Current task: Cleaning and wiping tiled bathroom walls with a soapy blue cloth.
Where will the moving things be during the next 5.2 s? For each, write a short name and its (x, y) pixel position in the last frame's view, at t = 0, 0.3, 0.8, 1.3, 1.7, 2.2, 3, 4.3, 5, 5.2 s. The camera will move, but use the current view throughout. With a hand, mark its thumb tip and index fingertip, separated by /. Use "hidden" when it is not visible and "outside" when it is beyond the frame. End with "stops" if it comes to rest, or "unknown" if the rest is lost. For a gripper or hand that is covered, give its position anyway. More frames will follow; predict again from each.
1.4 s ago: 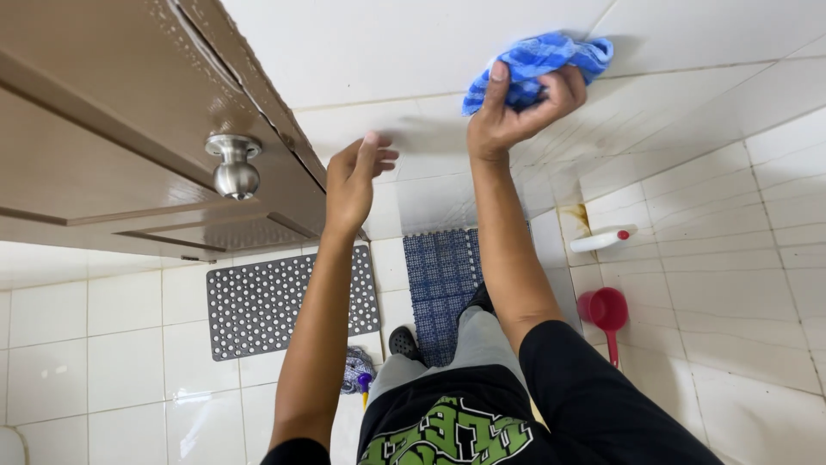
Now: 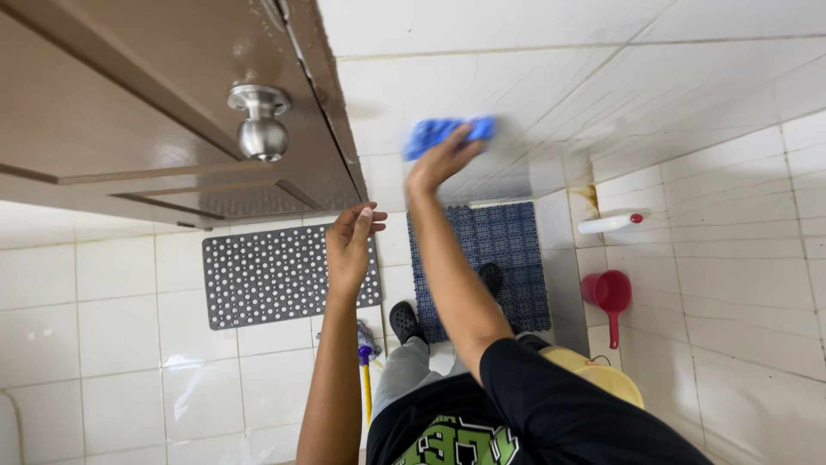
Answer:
blue striped cloth: (447, 134) (470, 24) (466, 27) (495, 110) (592, 88) (745, 39) (589, 164) (648, 159) (647, 106) (661, 77)
left hand: (366, 210)/(376, 206) (358, 209)/(370, 205) (363, 216)/(373, 211) (390, 208)/(400, 205) (490, 175)/(494, 172) (559, 150)/(562, 148) (619, 163)/(617, 158) (615, 166)/(608, 166) (492, 199)/(492, 192) (521, 200)/(518, 195)
right hand: (464, 128)/(472, 125) (402, 67)/(419, 57) (402, 74)/(404, 49) (468, 122)/(467, 106) (542, 106)/(603, 80) (664, 67)/(766, 25) (577, 163)/(601, 158) (615, 163)/(667, 150) (624, 107)/(645, 102) (618, 87)/(657, 71)

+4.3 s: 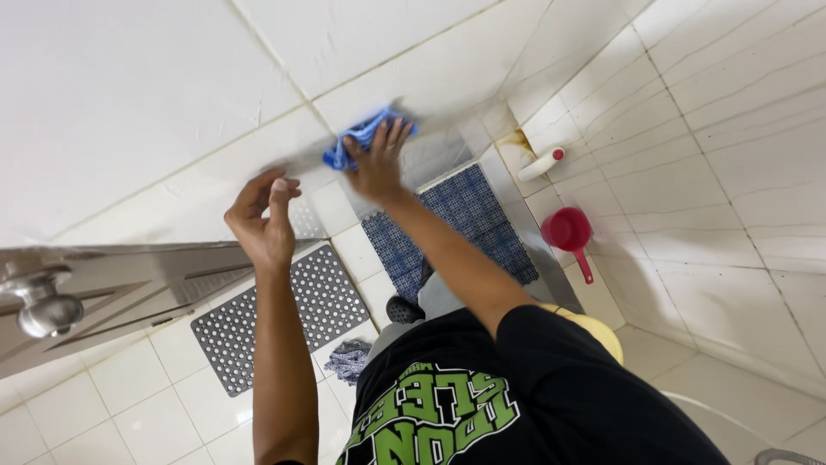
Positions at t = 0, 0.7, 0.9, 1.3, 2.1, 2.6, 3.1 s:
blue striped cloth: (366, 139) (293, 104) (237, 88) (231, 182) (325, 0) (408, 4) (457, 71)
left hand: (279, 183)/(287, 180) (197, 262)/(205, 252) (218, 253)/(226, 244) (208, 293)/(215, 283) (244, 225)/(253, 217) (263, 185)/(271, 179) (297, 182)/(302, 178)
right hand: (347, 154)/(367, 127) (274, 114)/(288, 101) (222, 111)/(213, 91) (235, 184)/(195, 198) (315, 16)/outside (384, 43)/outside (463, 61)/(482, 57)

